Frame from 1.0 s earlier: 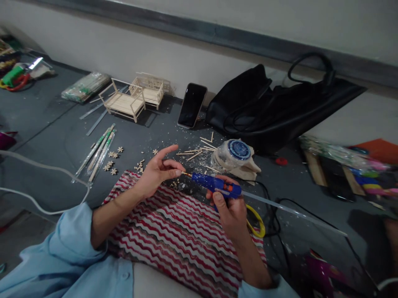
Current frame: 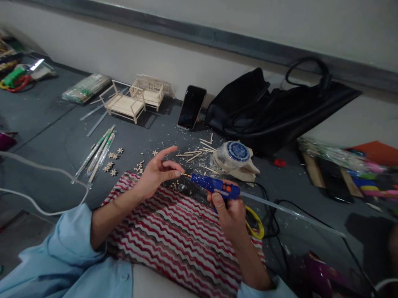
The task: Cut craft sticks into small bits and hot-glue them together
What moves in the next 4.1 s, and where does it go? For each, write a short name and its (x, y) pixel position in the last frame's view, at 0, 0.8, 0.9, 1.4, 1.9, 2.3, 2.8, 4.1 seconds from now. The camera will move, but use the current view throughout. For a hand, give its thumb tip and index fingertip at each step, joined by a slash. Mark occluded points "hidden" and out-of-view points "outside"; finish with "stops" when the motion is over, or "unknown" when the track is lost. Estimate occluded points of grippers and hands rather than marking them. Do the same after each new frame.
blue hot glue gun: (216, 186) (218, 186) (221, 187) (255, 159) (237, 148) stops
small glued wooden piece: (181, 173) (181, 169) (181, 169) (172, 157) (167, 152) (160, 146) (164, 149) (184, 177)
left hand: (182, 172)/(177, 148) (180, 170)/(176, 148) (181, 171)/(176, 149) (170, 157)/(162, 137) (165, 153)/(156, 134) (159, 148)/(148, 129) (162, 151)/(153, 133) (183, 177)/(177, 153)
right hand: (214, 193)/(216, 183) (217, 190)/(215, 184) (218, 190)/(213, 186) (243, 166)/(251, 162) (236, 150)/(239, 160) (212, 168)/(208, 163) (175, 169)/(165, 165) (190, 182)/(189, 185)

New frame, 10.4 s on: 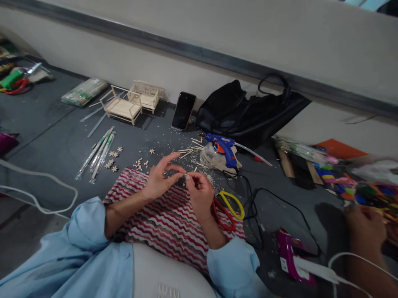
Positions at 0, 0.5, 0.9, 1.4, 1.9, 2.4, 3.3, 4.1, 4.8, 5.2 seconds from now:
left hand: (182, 173)/(179, 154) (182, 173)/(180, 154) (184, 173)/(178, 154) (184, 172)/(178, 154) (184, 172)/(178, 154) (183, 172)/(178, 154) (183, 172)/(179, 155) (184, 174)/(182, 156) (183, 177)/(185, 158) (184, 178)/(186, 160)

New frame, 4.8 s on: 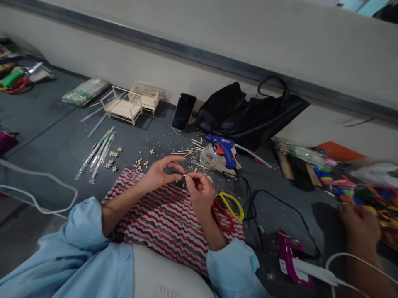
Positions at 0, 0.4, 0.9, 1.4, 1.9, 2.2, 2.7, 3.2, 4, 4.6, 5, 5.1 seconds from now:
blue hot glue gun: (224, 147) (224, 147) (224, 147) (224, 147) (222, 148) (209, 170) (201, 173) stops
small glued wooden piece: (185, 175) (184, 176) (182, 171) (178, 165) (175, 161) (172, 156) stops
left hand: (183, 177)/(185, 159) (184, 178)/(186, 160) (182, 174)/(183, 157) (178, 168)/(178, 153) (175, 163)/(174, 149) (171, 159)/(169, 145) (173, 160)/(171, 146) stops
right hand: (188, 176)/(187, 176) (186, 177)/(186, 177) (189, 176)/(188, 175) (215, 175)/(215, 171) (227, 158)/(224, 166) (210, 176)/(204, 167) (201, 175)/(200, 164) (201, 175)/(199, 164) (202, 175)/(201, 165) (202, 175)/(200, 165) stops

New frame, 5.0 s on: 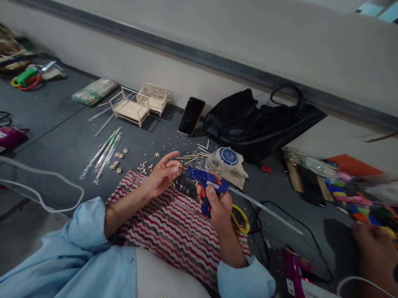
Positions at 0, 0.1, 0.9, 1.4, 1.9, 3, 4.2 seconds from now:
blue hot glue gun: (208, 182) (208, 182) (208, 182) (210, 182) (232, 175) (232, 155) (232, 155)
small glued wooden piece: (178, 164) (178, 164) (178, 163) (179, 163) (178, 162) (158, 144) (140, 131)
left hand: (179, 168)/(178, 152) (179, 168)/(178, 153) (179, 168)/(178, 152) (179, 168)/(178, 152) (177, 166)/(176, 151) (159, 147)/(155, 132) (141, 132)/(134, 122)
right hand: (208, 184)/(205, 174) (208, 185)/(205, 175) (207, 185)/(203, 181) (211, 184)/(206, 182) (230, 179)/(230, 174) (201, 172)/(197, 168) (128, 172)/(128, 171)

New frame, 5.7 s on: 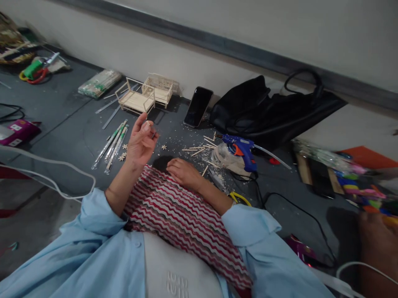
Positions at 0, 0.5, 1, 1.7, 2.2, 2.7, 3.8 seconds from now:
small glued wooden piece: (150, 123) (153, 125) (161, 131) (174, 141) (179, 146) (185, 152) (186, 154)
left hand: (151, 125)/(145, 115) (154, 127)/(148, 117) (161, 134)/(156, 123) (175, 144)/(171, 133) (179, 148)/(176, 136) (185, 156)/(182, 141) (186, 157)/(182, 142)
right hand: (168, 172)/(165, 172) (153, 170)/(149, 167) (163, 169)/(160, 168) (184, 163)/(183, 162) (180, 164)/(178, 166) (192, 154)/(192, 154) (192, 153)/(191, 155)

